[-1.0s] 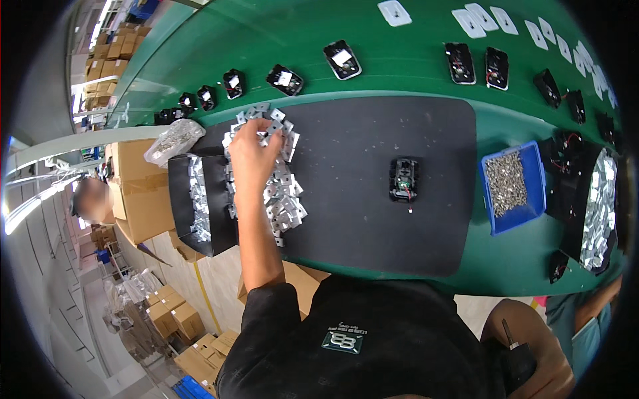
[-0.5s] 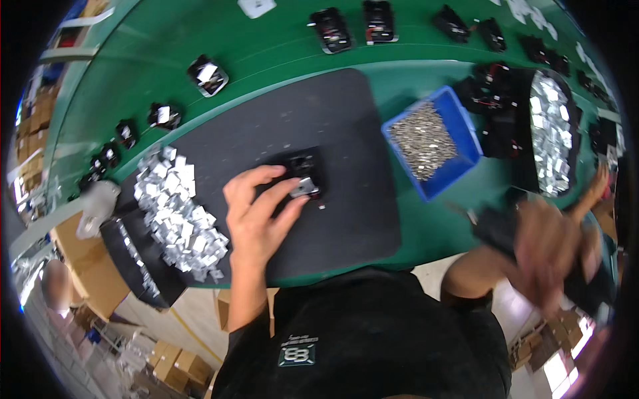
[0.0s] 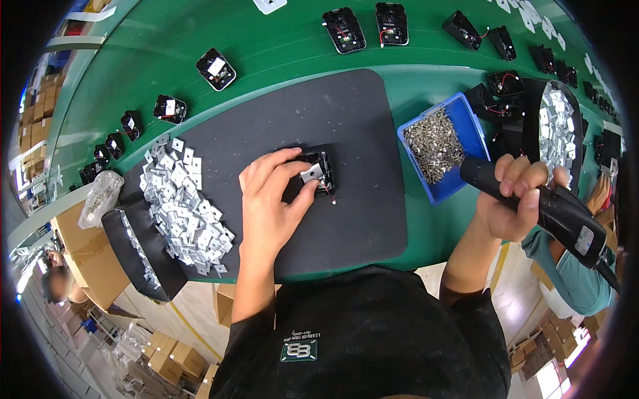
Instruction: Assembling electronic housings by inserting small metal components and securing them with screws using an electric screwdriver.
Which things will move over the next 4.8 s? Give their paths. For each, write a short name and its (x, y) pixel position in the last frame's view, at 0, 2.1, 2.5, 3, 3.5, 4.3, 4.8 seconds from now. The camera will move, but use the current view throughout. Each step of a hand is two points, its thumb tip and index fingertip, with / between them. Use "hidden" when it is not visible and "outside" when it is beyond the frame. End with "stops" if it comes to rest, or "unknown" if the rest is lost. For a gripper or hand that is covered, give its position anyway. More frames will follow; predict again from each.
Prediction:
black electric screwdriver: (539, 207) (556, 258) (560, 254) (559, 254) (554, 251) (491, 228) (458, 192)
black plastic housing: (316, 174) (316, 174) (316, 174) (316, 174) (316, 174) (338, 166) (345, 171)
small metal plate: (312, 174) (344, 161) (344, 161) (344, 161) (344, 161) (332, 160) (343, 160)
left hand: (309, 185)/(305, 170) (435, 189)/(440, 179) (442, 194)/(448, 182) (438, 203)/(443, 191) (427, 205)/(430, 195) (339, 196)/(322, 134) (348, 192)/(340, 138)
right hand: (532, 196)/(561, 162) (555, 288)/(588, 257) (561, 293)/(592, 256) (558, 290)/(591, 249) (545, 290)/(592, 244) (467, 264)/(546, 178) (396, 179)/(464, 133)

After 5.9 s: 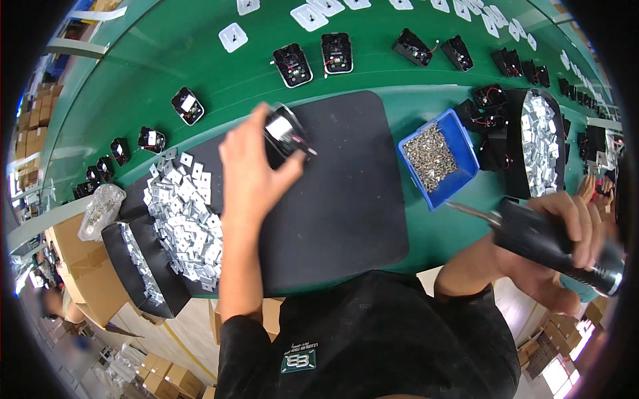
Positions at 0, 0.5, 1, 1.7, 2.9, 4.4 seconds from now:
black electric screwdriver: (549, 242) (530, 184) (512, 168) (529, 188) (521, 188) (546, 231)
black plastic housing: (285, 132) (266, 114) (247, 98) stops
black plastic housing: (293, 65) (275, 73) (319, 196) (329, 187) stops
small metal plate: (280, 128) (261, 112) (243, 98) stops
small metal plate: hidden hidden hidden (230, 204) (317, 197) (340, 178)
left hand: (292, 157)/(266, 107) (290, 95)/(276, 43) (330, 236)/(314, 174) (236, 207)/(223, 202) (314, 202)/(309, 191) (432, 215)/(433, 190)
right hand: (568, 300)/(606, 222) (521, 180)/(543, 135) (490, 152)/(517, 121) (538, 189)/(553, 158) (521, 184)/(540, 144) (556, 262)/(585, 214)

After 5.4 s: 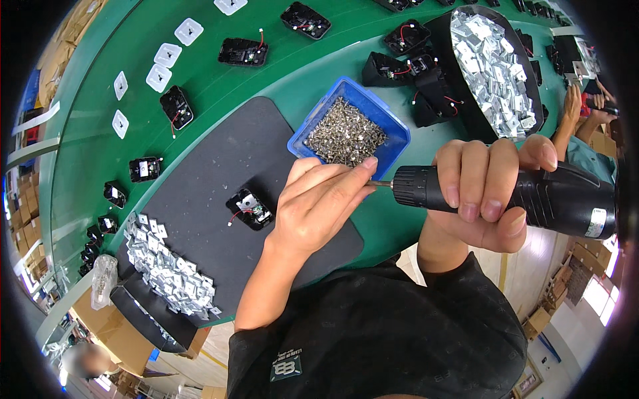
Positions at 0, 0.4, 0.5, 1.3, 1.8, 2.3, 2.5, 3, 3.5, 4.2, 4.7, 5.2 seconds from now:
black electric screwdriver: (504, 195) (501, 204) (502, 203) (510, 198) (514, 205) (518, 203) (517, 200) (517, 192) (495, 205) (330, 186) (327, 195) (447, 187)
black plastic housing: (251, 208) (251, 208) (251, 208) (251, 208) (251, 208) (251, 208) (251, 208) (251, 208) (260, 204) (277, 196) (266, 198) (212, 154)
small metal plate: (248, 203) (248, 203) (248, 203) (248, 203) (248, 203) (248, 203) (248, 203) (248, 203) (255, 198) (268, 189) (261, 190) (206, 150)
left hand: (365, 189)/(367, 158) (366, 191)/(371, 164) (365, 189)/(371, 163) (373, 186)/(373, 166) (382, 192)/(381, 169) (386, 190)/(395, 167) (382, 189)/(392, 163) (378, 180)/(388, 159) (333, 221)/(307, 173) (296, 213)/(264, 169) (294, 212)/(263, 169) (244, 164)/(203, 127)
right hand: (514, 238)/(553, 156) (505, 255)/(556, 176) unknown

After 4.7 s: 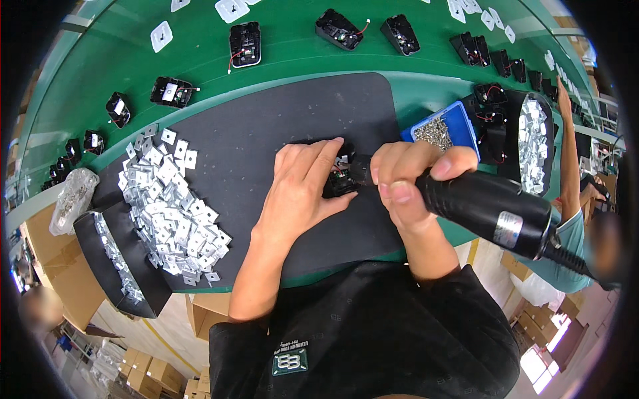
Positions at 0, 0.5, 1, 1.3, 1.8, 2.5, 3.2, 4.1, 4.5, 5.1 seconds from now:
black electric screwdriver: (459, 195) (523, 218) (529, 185) (522, 153) (532, 171) (537, 199) (531, 199) (534, 202) stops
black plastic housing: (337, 172) (314, 103) (280, 34) stops
black plastic housing: (245, 45) (245, 45) (224, 58) (283, 155) (313, 180) (313, 180) (313, 180) (313, 180) (313, 180) (317, 184)
small metal plate: (340, 162) (310, 95) (277, 31) stops
small metal plate: hidden hidden hidden hidden hidden (196, 164) (224, 196) (304, 179) (309, 173) (314, 174)
left hand: (343, 194)/(341, 142) (314, 127)/(301, 70) (236, 82)/(220, 27) (284, 173)/(280, 106) (212, 187)/(193, 170) (191, 166)/(184, 151) (229, 201)/(218, 201) (303, 187)/(296, 177) (307, 180)/(299, 169) (316, 178)/(311, 155)
right hand: (387, 189)/(439, 170) (524, 223)/(558, 182) (519, 167)/(543, 149) (494, 128)/(520, 109) (530, 163)/(551, 143) (544, 203)/(566, 170) (542, 205)/(562, 177) (544, 215)/(563, 176) stops

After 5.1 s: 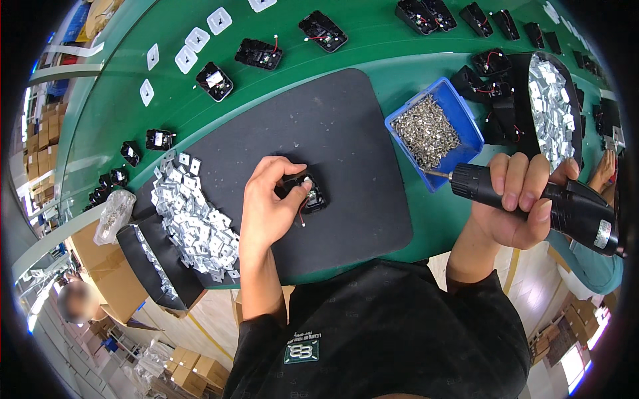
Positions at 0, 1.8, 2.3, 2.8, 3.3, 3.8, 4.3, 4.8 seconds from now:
black electric screwdriver: (534, 199) (484, 228) (411, 199) (406, 192) (419, 186) (525, 190) (549, 199) (544, 169)
black plastic housing: (305, 193) (315, 187) (322, 188) (318, 188) (312, 189) (337, 102) (333, 30) (324, 35)
black plastic housing: (259, 54) (259, 54) (259, 54) (259, 54) (259, 54) (259, 54) (259, 54) (244, 102)
small metal plate: (306, 184) (313, 182) (318, 181) (316, 181) (312, 182) (320, 98) (328, 27) (322, 31)
left hand: (305, 187)/(298, 166) (294, 214)/(279, 166) (330, 210)/(315, 159) (329, 209)/(316, 159) (325, 209)/(308, 158) (327, 135)/(319, 77) (336, 65)/(326, 28) (257, 124)/(228, 79)
right hand: (547, 216)/(576, 157) (486, 267)/(549, 140) (352, 192)/(411, 125) (343, 187)/(390, 145) (359, 193)/(405, 116) (525, 201)/(563, 135) (552, 205)/(581, 156) (527, 147)/(556, 116)

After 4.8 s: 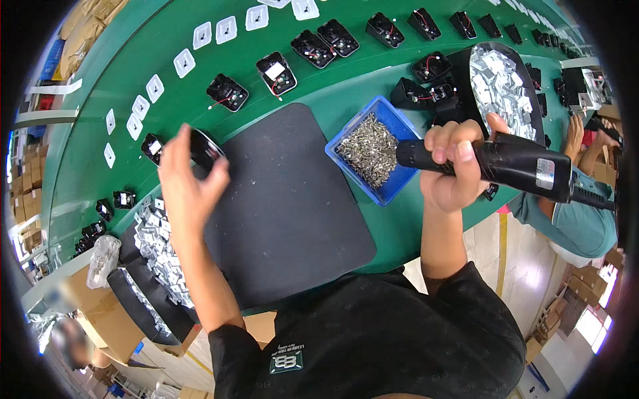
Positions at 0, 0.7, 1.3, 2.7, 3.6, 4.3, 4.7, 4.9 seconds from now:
black electric screwdriver: (486, 162) (479, 145) (486, 162) (492, 178) (497, 209) (537, 212) (512, 213) (510, 216)
black plastic housing: (205, 150) (284, 207) stops
small metal plate: hidden hidden (181, 226) (282, 206) hidden (293, 201) stops
left hand: (220, 167)/(190, 129) (187, 241)/(177, 238) (189, 228)/(175, 230) (280, 216)/(274, 208) (360, 223)/(351, 194) (377, 209)/(377, 201) (383, 214)/(376, 203) (377, 213)/(373, 203)
right hand: (463, 146)/(493, 106) (476, 131)/(495, 93) (477, 156)/(505, 112) (497, 178)/(517, 126) (521, 243)/(546, 176) (526, 248)/(558, 185) (522, 246)/(554, 186) (520, 246)/(551, 179)

